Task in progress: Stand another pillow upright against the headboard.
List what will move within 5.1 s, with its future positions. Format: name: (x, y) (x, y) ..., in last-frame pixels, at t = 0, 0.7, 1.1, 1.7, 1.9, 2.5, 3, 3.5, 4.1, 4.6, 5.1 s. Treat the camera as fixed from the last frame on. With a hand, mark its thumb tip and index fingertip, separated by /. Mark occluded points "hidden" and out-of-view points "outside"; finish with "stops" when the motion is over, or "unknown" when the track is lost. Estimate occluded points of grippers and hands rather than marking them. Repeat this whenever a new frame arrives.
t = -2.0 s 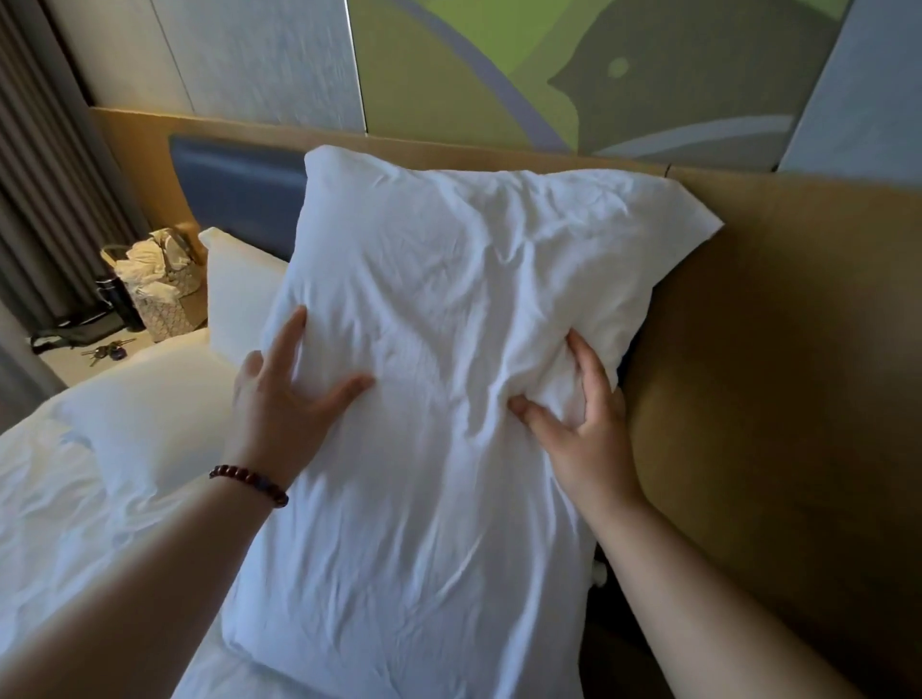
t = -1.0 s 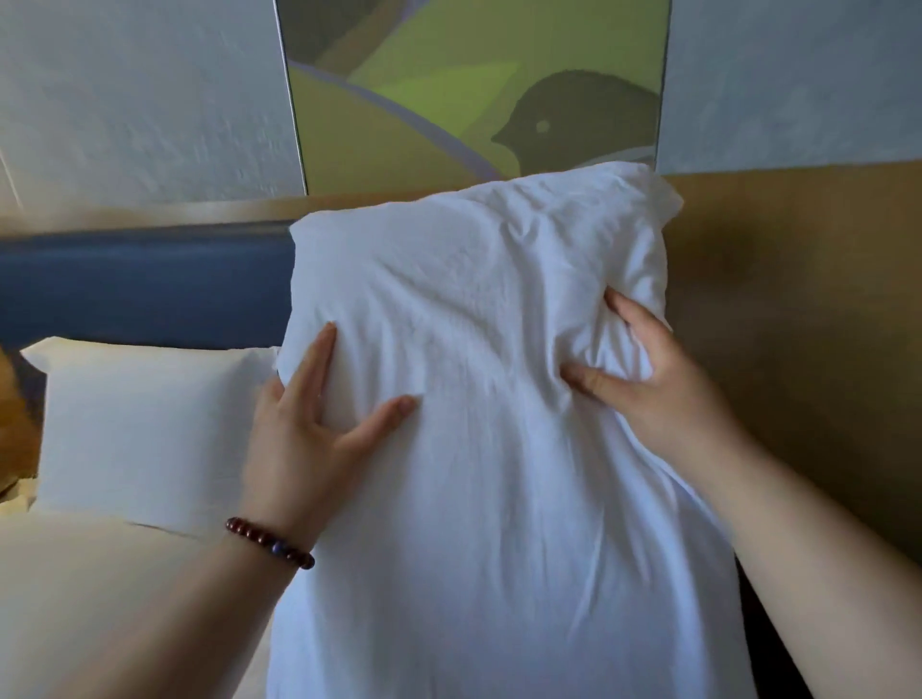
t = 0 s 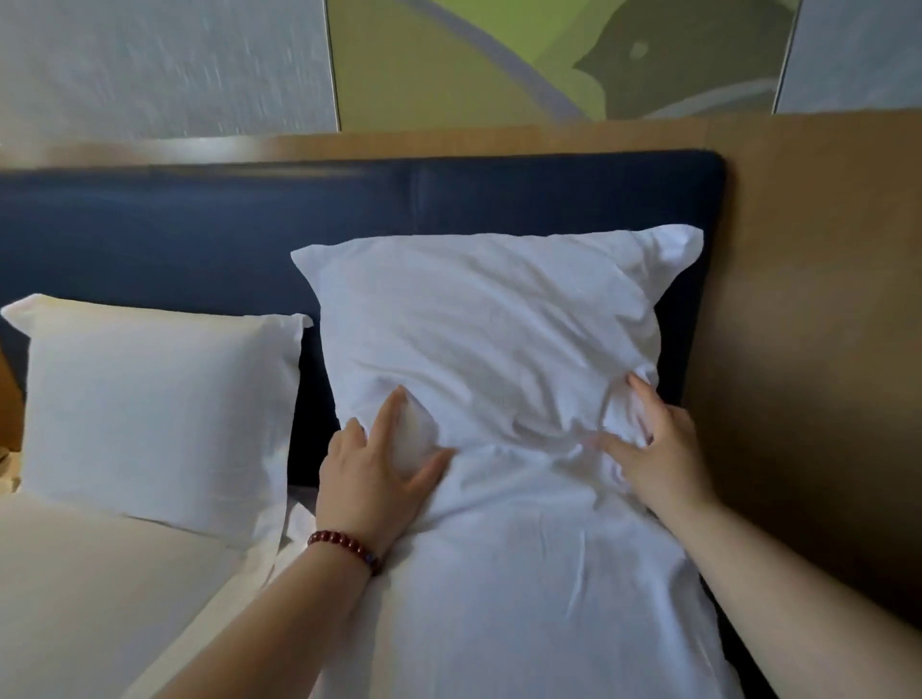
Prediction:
white pillow with flanged edges: (511, 468) (485, 487) (486, 510) (490, 520) (488, 521) (499, 519) (505, 508) (508, 511) (501, 517) (514, 521) (539, 527)
left hand: (451, 450)/(394, 388) (442, 503)/(441, 481) (441, 504)/(439, 513) (441, 513)/(445, 512) (473, 528)/(481, 509) (573, 574)/(556, 516) (618, 452)/(608, 407) (603, 451)/(603, 404) (624, 498)/(615, 445) (649, 565)/(621, 529) (749, 693)/(697, 603)
right hand: (591, 432)/(629, 370) (486, 516)/(488, 471) (492, 519)/(491, 495) (551, 526)/(541, 516) (497, 548)/(484, 516) (661, 534)/(643, 530) (664, 451)/(664, 438) (638, 469)/(637, 485) (670, 508)/(670, 521) (669, 549)/(664, 584) (745, 623)/(731, 638)

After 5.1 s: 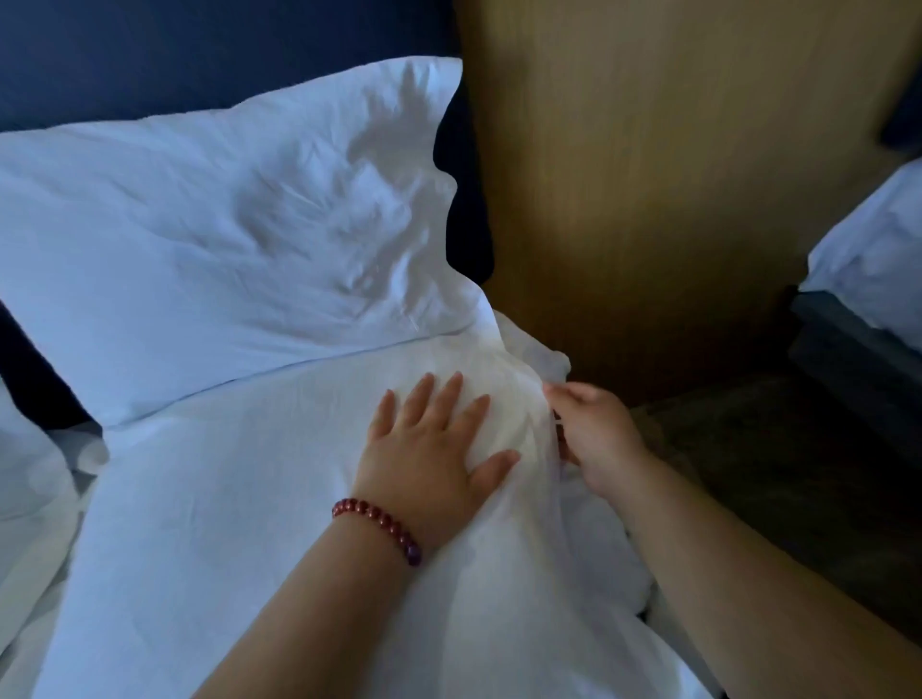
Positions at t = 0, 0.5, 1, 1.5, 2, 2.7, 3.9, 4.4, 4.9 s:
white pillow with flanged edges: (295, 372) (292, 401) (285, 468) (260, 516) (246, 505) (235, 480) (189, 507) (181, 484) (229, 423)
left hand: (514, 451)/(487, 379) (529, 579)/(492, 471) outside/(540, 692) outside outside outside outside outside (58, 602)/(31, 637)
right hand: (543, 376)/(534, 393) (571, 590)/(580, 588) (705, 695)/(675, 688) outside outside outside outside outside/(33, 693) (83, 586)/(121, 493)

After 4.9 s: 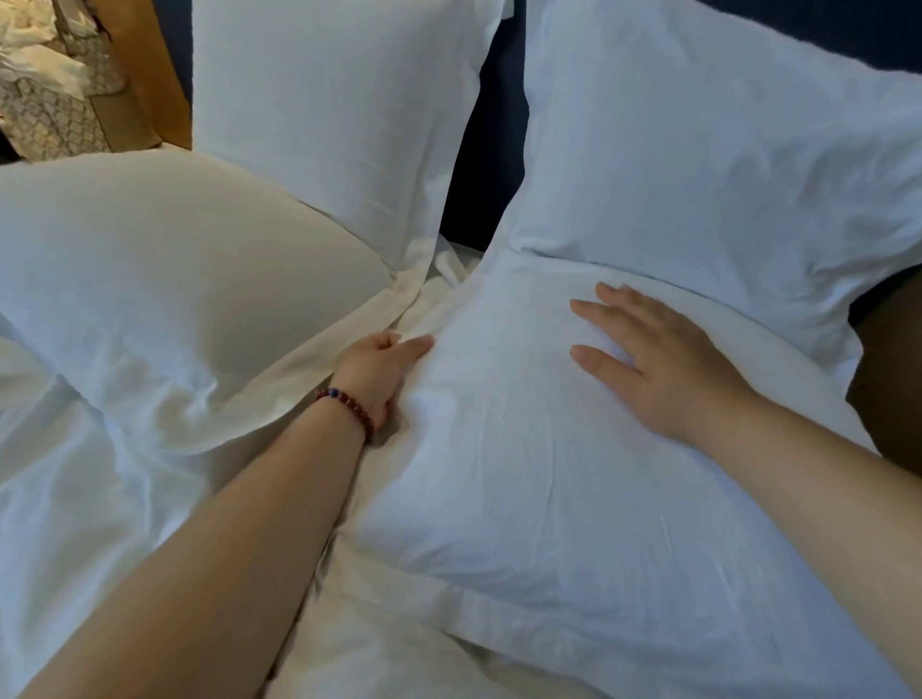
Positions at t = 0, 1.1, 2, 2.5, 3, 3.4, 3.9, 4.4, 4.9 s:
white pillow with flanged edges: (670, 310) (649, 293) (683, 306) (729, 325) (732, 314) (732, 314) (732, 314) (750, 298) (755, 294)
left hand: (435, 343)/(412, 352) (469, 261)/(470, 269) (663, 276)/(617, 307) (800, 394)/(762, 334) (836, 430)/(761, 398) outside/(845, 297) outside/(890, 68) outside/(865, 108) outside/(850, 131)
right hand: (571, 349)/(571, 303) (493, 273)/(512, 246) (734, 323)/(740, 307) (834, 410)/(818, 370) outside outside outside outside outside

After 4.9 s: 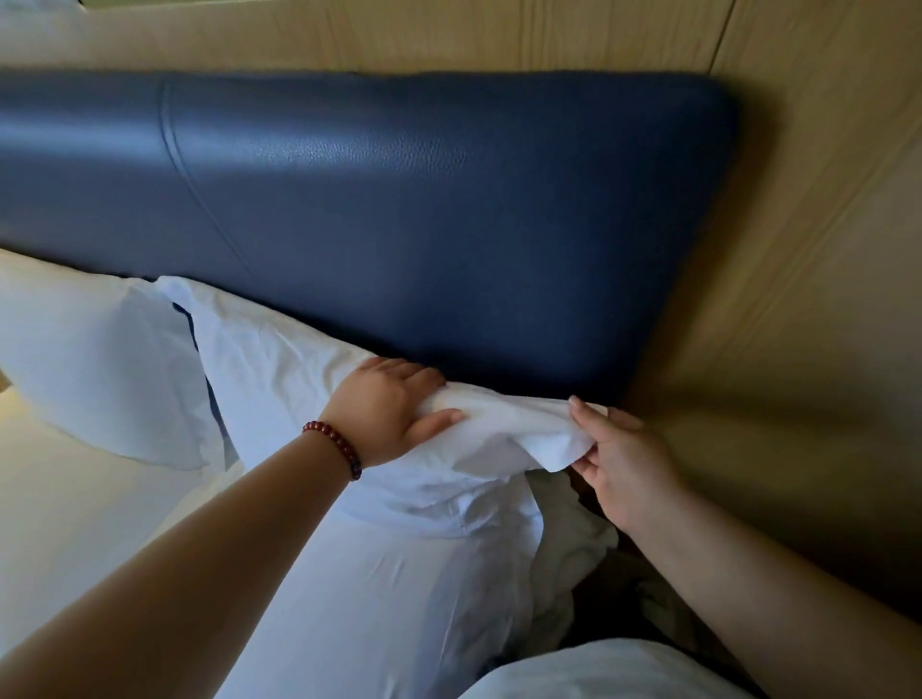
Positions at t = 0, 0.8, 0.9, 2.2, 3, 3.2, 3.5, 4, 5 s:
white pillow with flanged edges: (396, 526) (385, 522) (386, 522) (370, 521) (360, 518) (377, 525) stops
left hand: (459, 405)/(433, 389) (384, 376)/(381, 365) (350, 368)/(350, 360) (212, 298)/(212, 318) (315, 377)/(320, 346) (295, 368)/(285, 337) (332, 386)/(303, 350) (291, 441)/(258, 426) (452, 668)/(422, 617)
right hand: (567, 403)/(564, 408) (387, 394)/(402, 364) (374, 402)/(396, 367) (327, 384)/(359, 365) (373, 416)/(369, 377) (454, 403)/(430, 361) (408, 456)/(385, 407) (404, 456)/(363, 420) (478, 661)/(460, 592)

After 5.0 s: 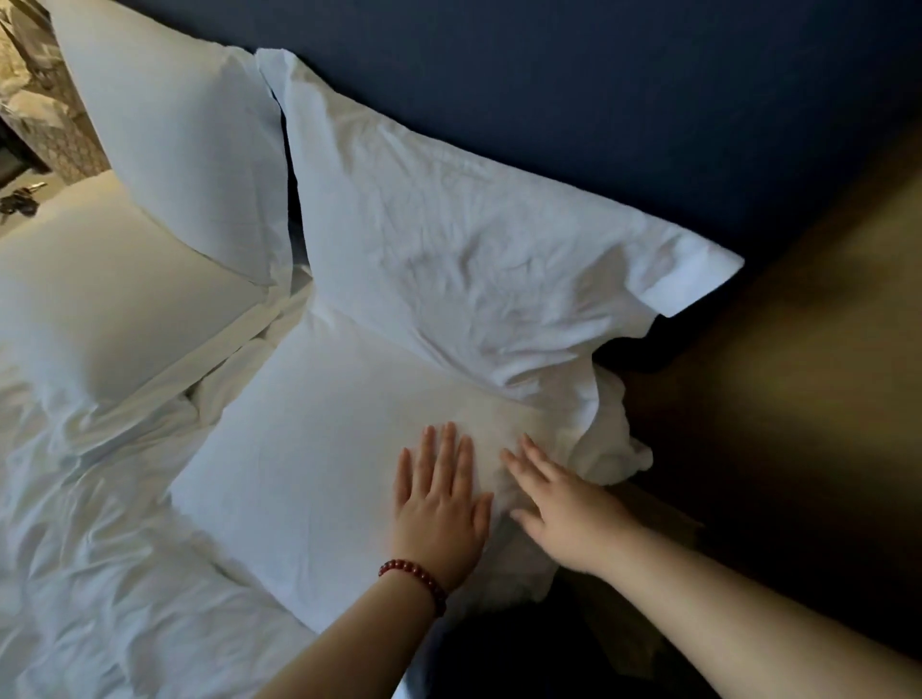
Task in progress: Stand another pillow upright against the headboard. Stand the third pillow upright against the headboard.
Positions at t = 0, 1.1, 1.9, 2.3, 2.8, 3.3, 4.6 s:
left hand: (483, 504)/(460, 458) outside outside outside outside unknown
right hand: (509, 505)/(503, 446) outside outside outside unknown

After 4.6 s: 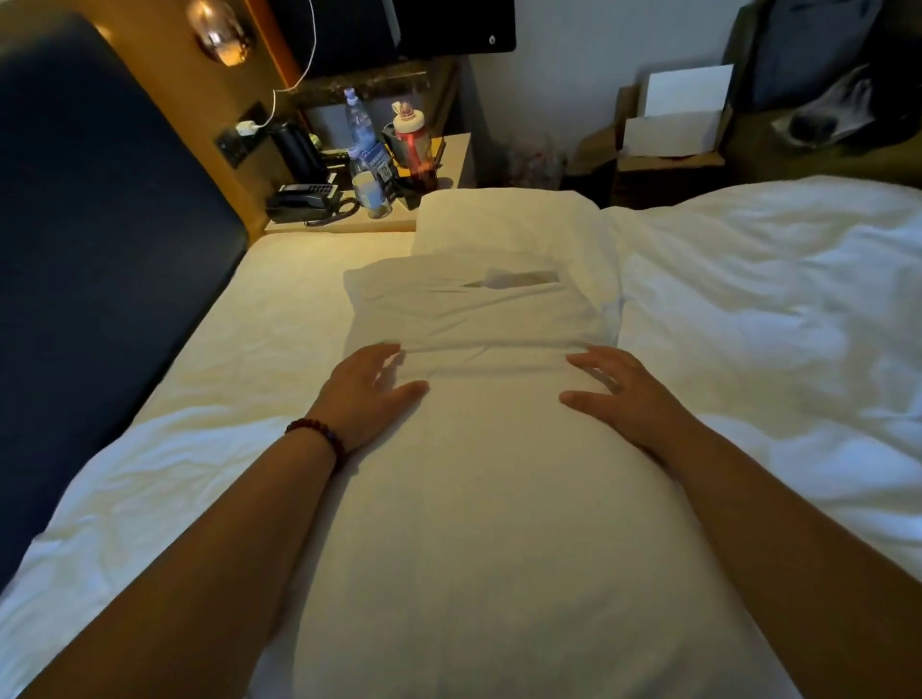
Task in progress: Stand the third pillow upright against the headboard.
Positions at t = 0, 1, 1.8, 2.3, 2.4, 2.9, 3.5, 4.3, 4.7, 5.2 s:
white pillow with label tag: (497, 476) (485, 507) outside outside outside outside (106, 415) (291, 343) (299, 347) (317, 362)
left hand: (427, 381)/(400, 343) (365, 463)/(334, 378) outside unknown
right hand: (562, 397)/(566, 359) (585, 467)/(589, 402) outside outside outside outside outside (279, 301)/(298, 262) (260, 273)/(291, 243) (292, 310)/(311, 281)

